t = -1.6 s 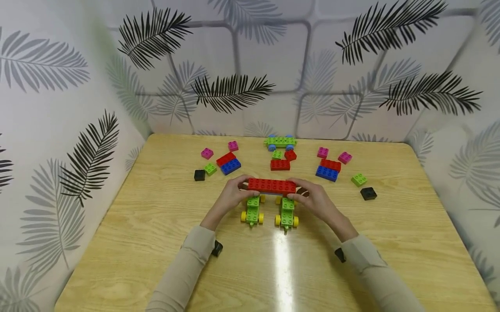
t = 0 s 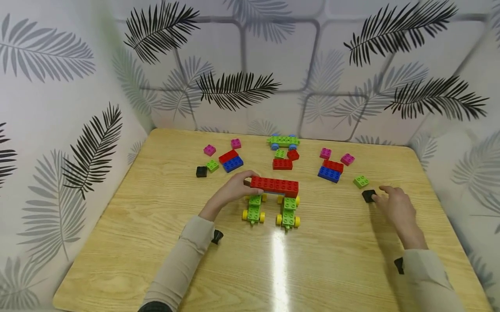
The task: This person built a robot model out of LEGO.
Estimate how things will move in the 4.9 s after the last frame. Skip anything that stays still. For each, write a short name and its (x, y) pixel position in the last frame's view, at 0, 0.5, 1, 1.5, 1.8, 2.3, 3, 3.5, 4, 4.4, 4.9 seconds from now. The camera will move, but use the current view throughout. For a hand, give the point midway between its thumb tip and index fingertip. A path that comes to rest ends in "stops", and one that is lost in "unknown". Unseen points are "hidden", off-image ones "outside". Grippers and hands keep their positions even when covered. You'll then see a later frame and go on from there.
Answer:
black square brick: (369, 196) (367, 194) (352, 192) (302, 185) (300, 185) (300, 183) (301, 184) (301, 184) (299, 185) hidden hidden
left hand: (263, 182) (274, 183) (276, 186) (276, 187) (276, 187) (277, 187) (278, 187) (277, 186) (279, 187) (281, 182) (245, 162)
right hand: (367, 188) (355, 188) (342, 188) (296, 184) (294, 183) (293, 181) (293, 182) (292, 182) (283, 186) stops

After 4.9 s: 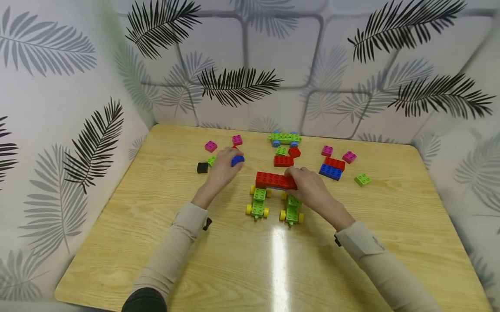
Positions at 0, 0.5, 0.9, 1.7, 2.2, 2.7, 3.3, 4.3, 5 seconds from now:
black square brick: (202, 167) (204, 167) (203, 167) (254, 174) stops
lime green square brick: (211, 160) (211, 160) (211, 160) (211, 160) (211, 160) (211, 160) (211, 160) (216, 160) (225, 153)
left hand: (246, 160) (212, 163) (212, 165) (261, 174) (262, 174) (262, 174) (261, 175) (222, 160) (232, 153)

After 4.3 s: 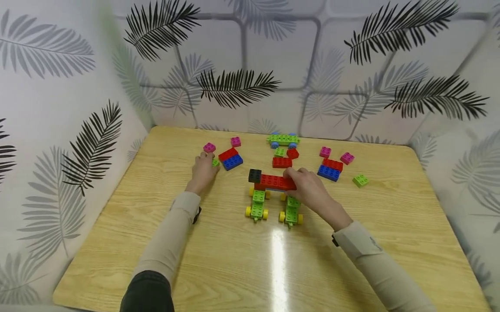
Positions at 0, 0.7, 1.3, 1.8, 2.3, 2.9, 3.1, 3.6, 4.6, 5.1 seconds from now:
lime green square brick: (215, 161) (224, 154) (251, 158) (264, 165) (268, 170) (270, 173) (271, 174) (272, 176) stops
left hand: (221, 161) (231, 154) (255, 158) (268, 165) (272, 170) (274, 174) (274, 175) stops

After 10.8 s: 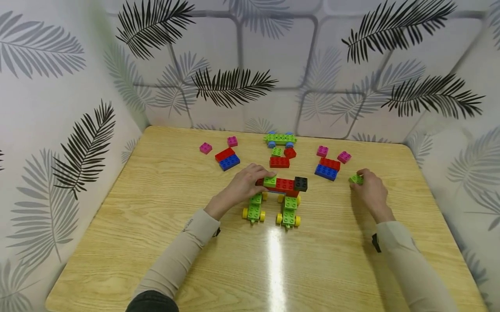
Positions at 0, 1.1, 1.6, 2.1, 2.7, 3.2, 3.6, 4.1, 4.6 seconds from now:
lime green square brick: (356, 179) (303, 170) (290, 175) (283, 180) stops
right hand: (347, 177) (298, 171) (287, 174) (280, 180) stops

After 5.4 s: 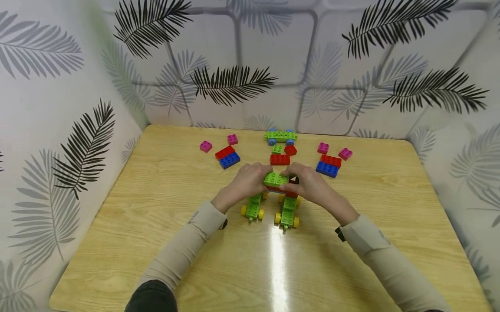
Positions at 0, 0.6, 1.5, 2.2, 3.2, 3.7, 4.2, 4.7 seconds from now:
left hand: (270, 183) (270, 183) (270, 184) (269, 185) (263, 179) stops
right hand: (279, 181) (280, 182) (279, 184) (278, 187) (276, 183) (310, 161) (317, 172) (317, 175)

